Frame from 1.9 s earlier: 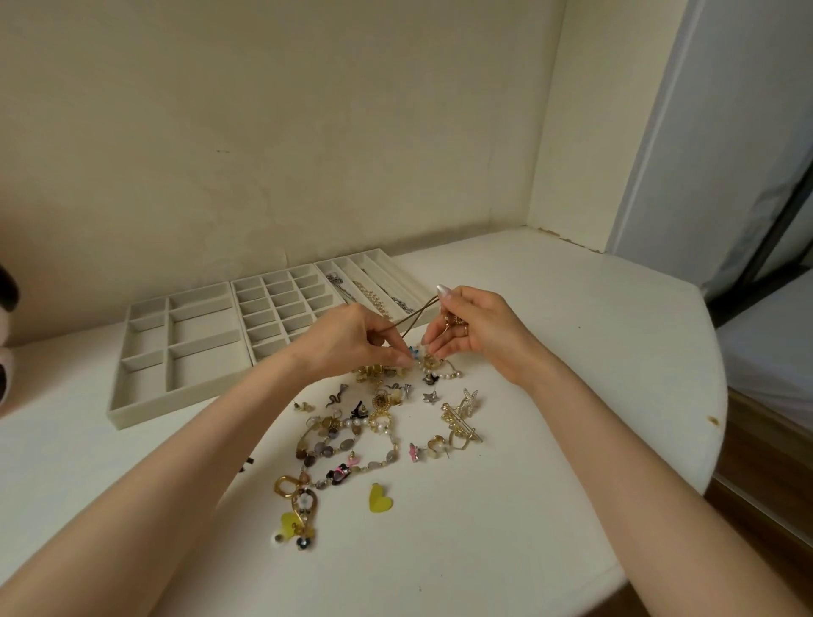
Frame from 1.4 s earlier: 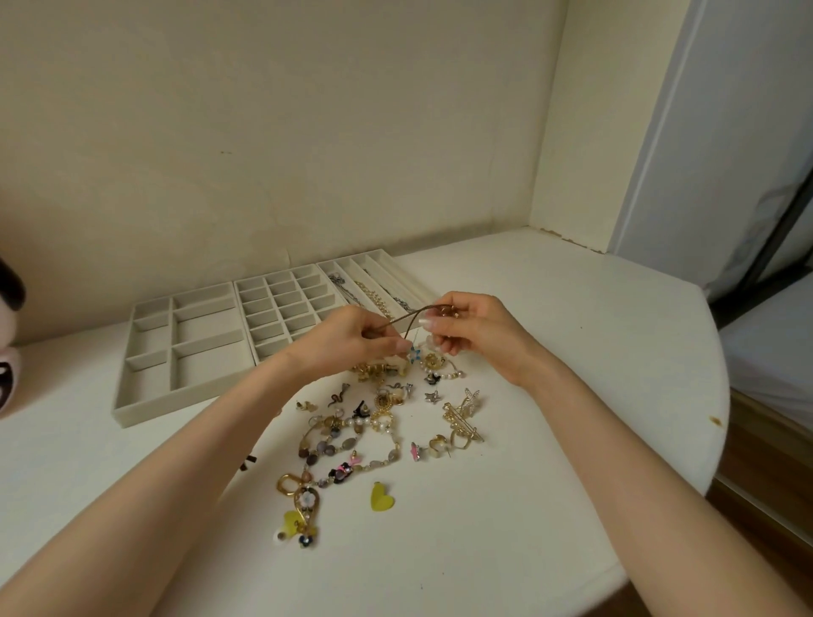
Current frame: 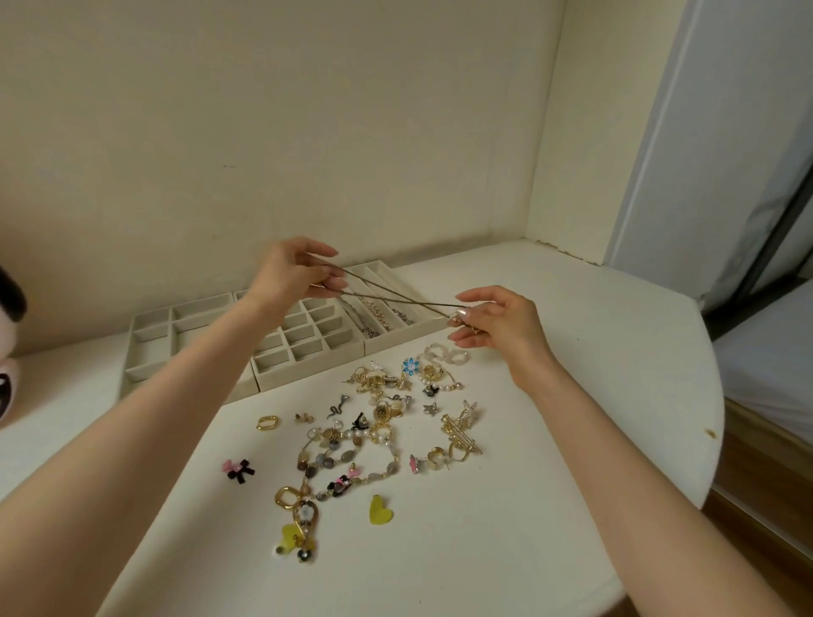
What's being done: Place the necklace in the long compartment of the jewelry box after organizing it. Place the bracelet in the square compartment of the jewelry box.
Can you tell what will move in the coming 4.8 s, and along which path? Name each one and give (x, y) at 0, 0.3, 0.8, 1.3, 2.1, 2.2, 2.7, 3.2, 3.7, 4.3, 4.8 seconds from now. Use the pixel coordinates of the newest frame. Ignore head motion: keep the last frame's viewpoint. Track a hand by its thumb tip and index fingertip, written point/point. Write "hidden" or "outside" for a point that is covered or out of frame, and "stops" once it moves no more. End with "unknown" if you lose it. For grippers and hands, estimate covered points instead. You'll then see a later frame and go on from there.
brown cord necklace: (396, 298) (402, 284) (407, 277) (401, 294) (413, 304) (413, 305) (405, 300) stops
blue flower brooch: (410, 365) (410, 365) (410, 365) (410, 365) (410, 365) (410, 365) (410, 365) (410, 365) (410, 365) (410, 365) (369, 335)
left hand: (324, 275)/(334, 259) (345, 263)/(347, 261) (364, 245)/(366, 240) (381, 255)/(376, 246) (388, 286)/(390, 280) (391, 298)/(394, 294) (380, 336)/(384, 330) (389, 359)/(395, 346) (396, 361)/(399, 342) (399, 358)/(396, 349) (376, 340)/(368, 334)
right hand: (462, 317)/(457, 303) (471, 307)/(462, 293) (445, 292)/(441, 288) (425, 300)/(424, 297) (443, 305)/(437, 307) (437, 311)/(429, 312) (463, 320)/(451, 320) (427, 343)/(421, 338) (402, 364)/(409, 362) (413, 352)/(409, 350) (411, 342)/(407, 340)

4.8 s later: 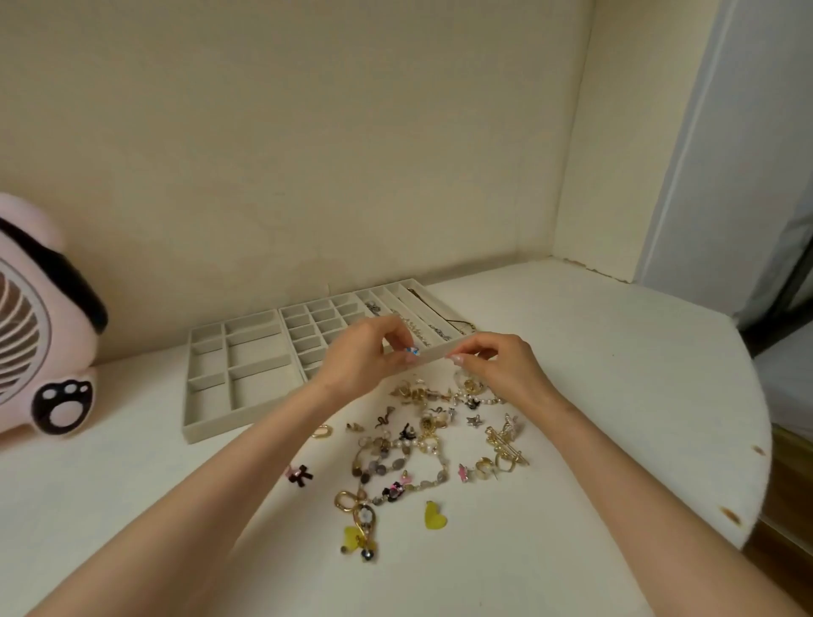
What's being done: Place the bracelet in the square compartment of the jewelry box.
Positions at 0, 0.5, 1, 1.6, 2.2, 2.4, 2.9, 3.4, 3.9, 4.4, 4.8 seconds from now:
blue flower brooch: (413, 350) (220, 324) (215, 329) (208, 336) stops
pearl and gray stone bracelet: (396, 464) (396, 464) (396, 464) (396, 464) (396, 464) (396, 464) (393, 464) (366, 401) (366, 322) (361, 346) (345, 327)
left hand: (418, 354)/(411, 348) (226, 323)/(212, 321) (211, 334)/(212, 333) (203, 358)/(192, 346) (367, 390)/(365, 378) (393, 422)/(391, 412) (394, 444)/(388, 424) (348, 347)/(347, 356) (340, 341)/(367, 353) (377, 365)/(380, 400) (327, 322)/(356, 330)
right hand: (451, 357)/(448, 355) (313, 357)/(304, 359) (298, 361)/(291, 365) (309, 367)/(302, 371) (380, 384)/(370, 385) (407, 397)/(402, 391) (398, 433)/(404, 432) (379, 383)/(372, 372) (381, 306)/(378, 330) (367, 298)/(355, 312) (368, 323)/(364, 311)

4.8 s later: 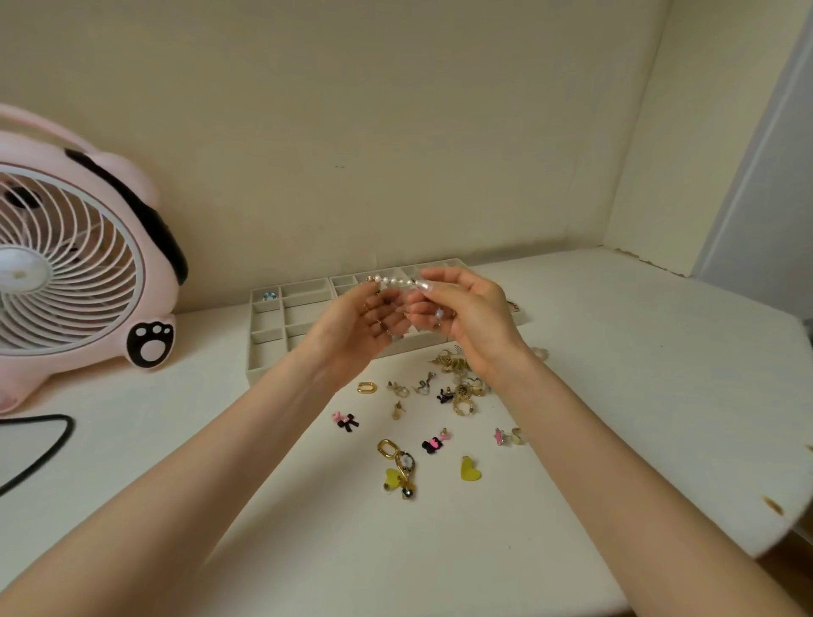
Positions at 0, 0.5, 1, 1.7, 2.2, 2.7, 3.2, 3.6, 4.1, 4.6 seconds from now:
pearl and gray stone bracelet: (399, 290) (301, 311) (317, 346) stops
pale pink bead bracelet: (539, 354) (539, 354) (539, 354) (539, 354) (516, 352) (518, 322) (518, 306) (492, 279) (460, 287) (330, 293)
left hand: (381, 286)/(407, 296) (321, 279)/(333, 296) (340, 297)/(336, 336) (435, 326)/(434, 334) (476, 334)/(478, 340) (498, 327)/(495, 300) (502, 292)/(501, 294) (486, 267)/(492, 293) (436, 274)/(445, 279) (342, 254)/(359, 290)
right hand: (421, 288)/(417, 277) (430, 319)/(418, 313) (429, 321)/(416, 315) (495, 328)/(488, 318) (537, 349)/(527, 347) (512, 307)/(516, 301) (502, 256)/(498, 248) (486, 226)/(481, 216) (472, 284)/(465, 271) (466, 313)/(453, 305)

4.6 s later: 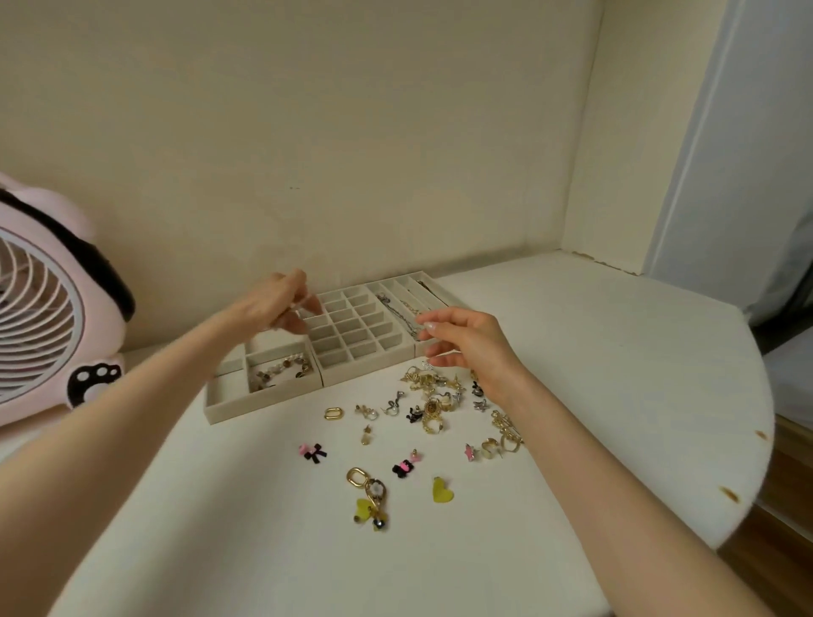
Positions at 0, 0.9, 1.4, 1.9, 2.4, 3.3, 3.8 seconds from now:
pale pink bead bracelet: (290, 318) (278, 330) (273, 335) stops
gold rhinestone bar clip: (506, 427) (506, 427) (506, 427) (514, 425) (474, 372) (343, 325) (274, 305)
left hand: (300, 277)/(322, 312) (317, 299)/(309, 306) (461, 377)/(467, 377) (506, 420)/(515, 415) (466, 369)/(466, 370) (346, 336)/(340, 327) (267, 306)/(269, 303)
right hand: (429, 329)/(416, 322) (446, 319)/(432, 312) (463, 337)/(458, 333) (483, 354)/(474, 354) (480, 388)/(483, 381) (437, 358)/(437, 359) (358, 351)/(357, 356)

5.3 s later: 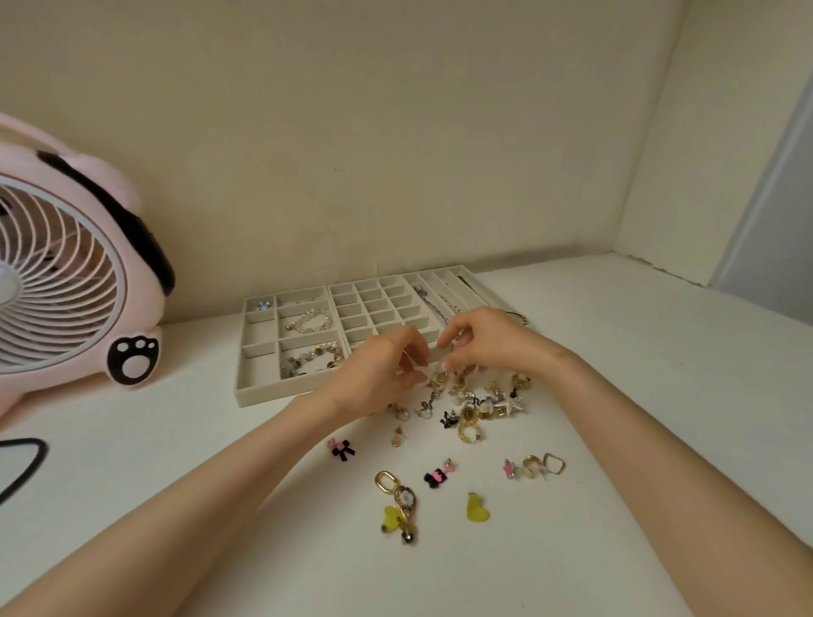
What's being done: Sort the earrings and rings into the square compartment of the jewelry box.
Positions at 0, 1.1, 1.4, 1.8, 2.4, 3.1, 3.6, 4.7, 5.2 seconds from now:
gold clip with white butterfly: (429, 369) (401, 339) (345, 325) (247, 314) (260, 328) stops
pearly starfish clip: (511, 403) (503, 399) (492, 379) (454, 362) (398, 342) (268, 309) (264, 328) hidden (258, 327)
left hand: (424, 373)/(425, 355) (413, 359)/(407, 338) (358, 345)/(357, 321) (266, 319)/(248, 310) (269, 331)/(256, 321) (225, 308)/(224, 309) (227, 310)/(229, 307) (266, 314)/(274, 312) (399, 375)/(395, 368)
right hand: (434, 371)/(435, 348) (501, 423)/(496, 401) (492, 402)/(483, 390) (449, 380)/(444, 365) (400, 352)/(395, 340) (268, 313)/(267, 309) (256, 337)/(267, 322) (274, 310)/(289, 316) (406, 345)/(413, 358)

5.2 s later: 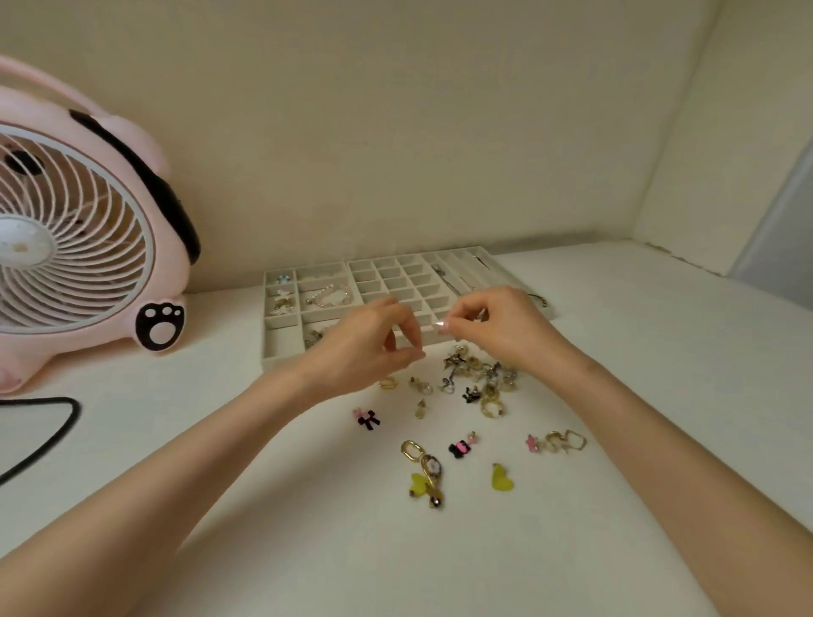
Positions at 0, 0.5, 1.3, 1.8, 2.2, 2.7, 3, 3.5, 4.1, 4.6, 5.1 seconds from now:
gold loop clip with white flower: (433, 478) (434, 477) (388, 328) (286, 338) stops
left hand: (426, 349)/(421, 343) (437, 491)/(461, 469) (404, 331)/(406, 313) (290, 327)/(283, 325) (290, 326)/(286, 324) (310, 298)/(310, 296) (395, 313)/(398, 309) (418, 345)/(425, 338) (412, 357)/(415, 352) (500, 373)/(491, 364) (497, 374)/(491, 371)
right hand: (434, 320)/(439, 333) (463, 351)/(466, 358) (437, 336)/(439, 344) (396, 327)/(395, 334) (399, 334)/(398, 343) (404, 327)/(405, 336) (424, 311)/(425, 318) (478, 338)/(473, 336) (467, 353)/(470, 354) (485, 337)/(484, 338) (488, 331)/(489, 333)

